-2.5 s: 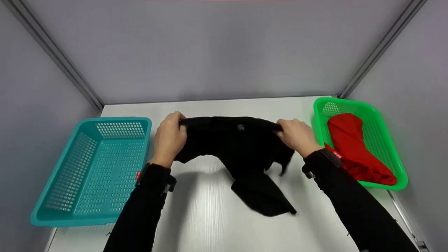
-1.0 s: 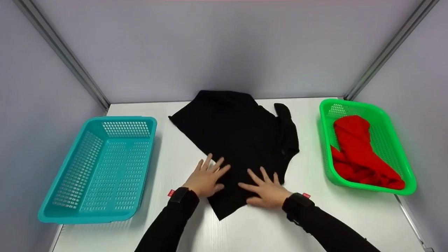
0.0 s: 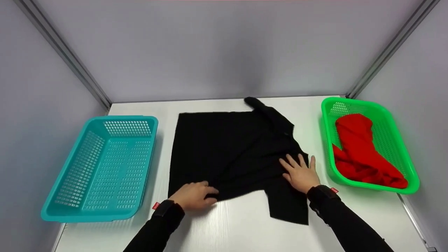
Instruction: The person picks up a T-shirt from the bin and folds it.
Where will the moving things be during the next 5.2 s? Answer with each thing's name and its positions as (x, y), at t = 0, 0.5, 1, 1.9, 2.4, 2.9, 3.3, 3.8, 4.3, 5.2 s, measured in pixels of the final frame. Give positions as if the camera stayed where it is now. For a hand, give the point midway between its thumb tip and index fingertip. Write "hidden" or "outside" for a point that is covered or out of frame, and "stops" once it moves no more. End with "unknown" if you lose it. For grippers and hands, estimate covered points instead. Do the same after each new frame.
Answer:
black T-shirt: (237, 154) (235, 157) (235, 158) (235, 157) (235, 156) (235, 152) (236, 149) (236, 144) (239, 159) (239, 156)
left hand: (215, 195) (198, 180) (193, 185) (180, 201) (175, 187) (173, 181) (174, 175) (170, 170) (171, 178) (171, 163)
right hand: (282, 168) (282, 172) (278, 184) (284, 210) (290, 215) (302, 204) (307, 183) (318, 167) (312, 174) (299, 145)

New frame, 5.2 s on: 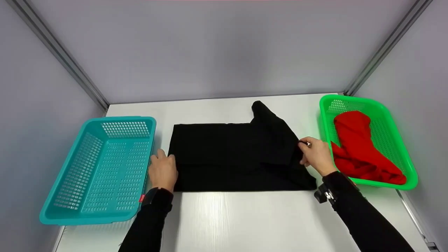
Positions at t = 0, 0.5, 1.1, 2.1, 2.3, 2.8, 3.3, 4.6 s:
black T-shirt: (238, 155) (237, 156) (237, 156) (240, 166) (240, 172) (240, 175) (241, 177) (244, 167)
left hand: (170, 164) (182, 170) (186, 175) (189, 172) (188, 171) (185, 178) (188, 174) (178, 141)
right hand: (298, 143) (290, 157) (275, 161) (281, 158) (282, 156) (283, 163) (288, 151) (299, 112)

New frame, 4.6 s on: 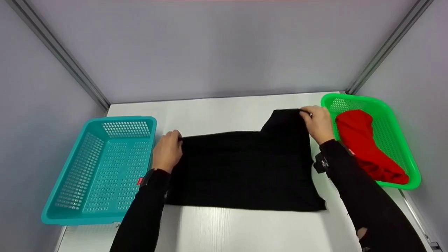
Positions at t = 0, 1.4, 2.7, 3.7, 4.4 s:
black T-shirt: (245, 167) (244, 180) (242, 181) (240, 166) (238, 158)
left hand: (179, 141) (175, 164) (192, 175) (227, 196) (246, 197)
right hand: (300, 111) (303, 189) (269, 191) (247, 168) (246, 157)

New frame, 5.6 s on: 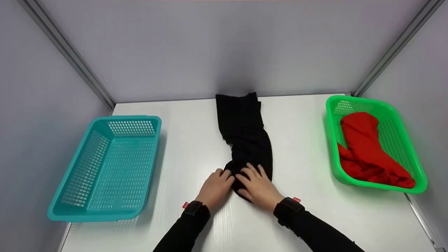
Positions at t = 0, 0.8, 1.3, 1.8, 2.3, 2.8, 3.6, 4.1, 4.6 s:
black T-shirt: (246, 146) (243, 146) (243, 144) (244, 167) (242, 161) stops
left hand: (229, 181) (232, 190) (234, 191) (234, 194) (231, 160) (226, 155) (220, 165) (224, 198) (218, 198)
right hand: (238, 183) (263, 187) (269, 190) (262, 194) (257, 159) (256, 155) (260, 158) (257, 192) (267, 195)

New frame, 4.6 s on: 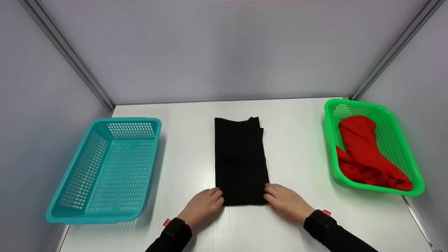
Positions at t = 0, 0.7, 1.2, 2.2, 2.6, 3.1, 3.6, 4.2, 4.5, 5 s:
black T-shirt: (241, 162) (241, 159) (244, 183) (242, 182) (242, 182) (242, 182) (242, 182) (241, 185) (241, 184) (241, 179)
left hand: (217, 200) (215, 182) (214, 168) (214, 161) (213, 164) (212, 175) (215, 194) (214, 210) (220, 200) (235, 195)
right hand: (266, 198) (273, 177) (268, 162) (263, 157) (263, 160) (264, 170) (265, 182) (271, 208) (270, 206) (267, 199)

